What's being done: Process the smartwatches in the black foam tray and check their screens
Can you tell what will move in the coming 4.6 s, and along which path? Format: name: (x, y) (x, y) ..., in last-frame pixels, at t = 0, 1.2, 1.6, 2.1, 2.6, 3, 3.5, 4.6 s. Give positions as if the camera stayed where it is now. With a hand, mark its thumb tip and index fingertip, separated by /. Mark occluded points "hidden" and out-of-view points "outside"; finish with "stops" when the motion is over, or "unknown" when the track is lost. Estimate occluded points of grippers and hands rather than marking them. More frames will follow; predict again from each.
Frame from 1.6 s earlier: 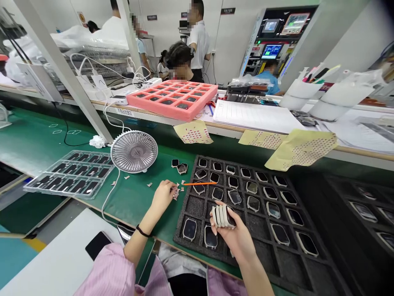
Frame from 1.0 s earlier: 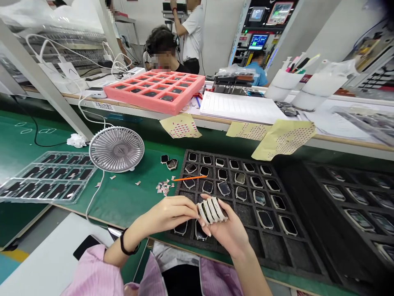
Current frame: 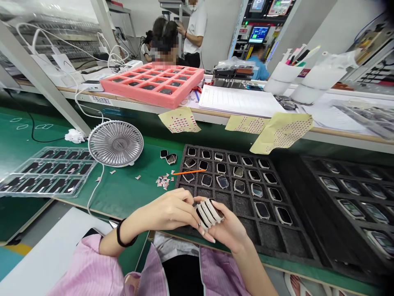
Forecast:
stack of silver smartwatches: (209, 214) (206, 207) (208, 206) (205, 215) (192, 221) (202, 211) (204, 207) (193, 218)
left hand: (197, 224)/(201, 233) (166, 178)/(166, 180) (195, 210)/(200, 211) (196, 220)/(198, 217) (186, 214)/(180, 203) (165, 179)/(164, 178) (180, 192)/(185, 192) (167, 182)/(167, 178)
right hand: (209, 201)/(195, 199) (208, 196)/(199, 185) (208, 193)/(193, 189) (202, 202)/(193, 213) (192, 211)/(183, 200) (202, 201)/(193, 190) (205, 194)/(189, 189) (192, 207)/(181, 197)

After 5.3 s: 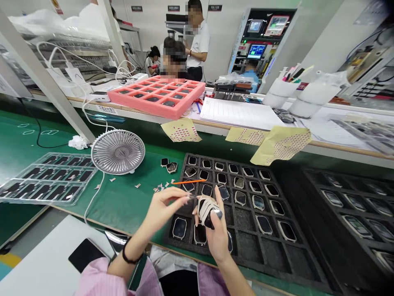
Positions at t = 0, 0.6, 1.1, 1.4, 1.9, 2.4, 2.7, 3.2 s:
stack of silver smartwatches: (209, 213) (216, 211) (222, 211) (220, 211) (218, 213) (212, 217) (212, 221) (230, 218)
left hand: (186, 197)/(188, 197) (208, 211)/(213, 205) (212, 228)/(216, 205) (214, 237)/(216, 207) (209, 213)/(226, 200) (217, 226)/(221, 206) (216, 230)/(224, 211) (213, 217)/(208, 192)
right hand: (211, 207)/(217, 187) (216, 209)/(231, 190) (222, 211)/(235, 191) unknown

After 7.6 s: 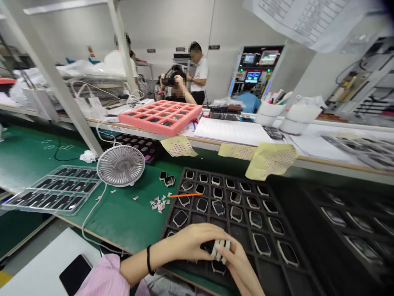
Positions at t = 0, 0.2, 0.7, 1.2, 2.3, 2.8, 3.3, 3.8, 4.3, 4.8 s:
stack of silver smartwatches: (220, 250) (244, 241) (240, 233) hidden hidden hidden hidden hidden hidden hidden
stack of three silver smartwatches: hidden hidden hidden hidden hidden (208, 253) (218, 263) (220, 254) (209, 238) (208, 234)
left hand: (218, 258)/(234, 241) (215, 240)/(227, 221) (206, 238)/(213, 217) (199, 228)/(206, 221) (193, 262)/(199, 253) (210, 271)/(218, 251) (216, 275)/(222, 264) (221, 268)/(227, 239) (170, 215)/(173, 213) (162, 209)/(162, 210)
right hand: (216, 243)/(213, 232) (242, 228)/(234, 217) (236, 228)/(235, 217) (244, 252)/(250, 233) (213, 261)/(218, 239) unknown

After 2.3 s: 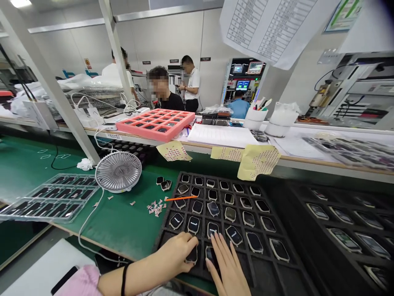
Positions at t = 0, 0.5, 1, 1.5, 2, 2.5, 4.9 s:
stack of three silver smartwatches: hidden (204, 252) (214, 262) (214, 252) (203, 237) (202, 233) (195, 244)
left hand: (189, 262)/(195, 252) (206, 268)/(213, 249) (212, 273)/(217, 262) (215, 265)/(221, 237) (167, 217)/(169, 216) (159, 213)/(159, 214) (186, 233)/(198, 224)

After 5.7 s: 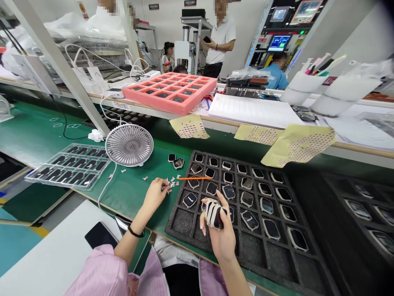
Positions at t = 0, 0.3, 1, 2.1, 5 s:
left hand: (169, 186)/(169, 187) (201, 202)/(205, 196) (208, 222)/(215, 206) (193, 215)/(200, 213) unknown
right hand: (221, 207)/(217, 191) (219, 209)/(222, 193) (224, 214)/(230, 197) (209, 204)/(198, 192) unknown

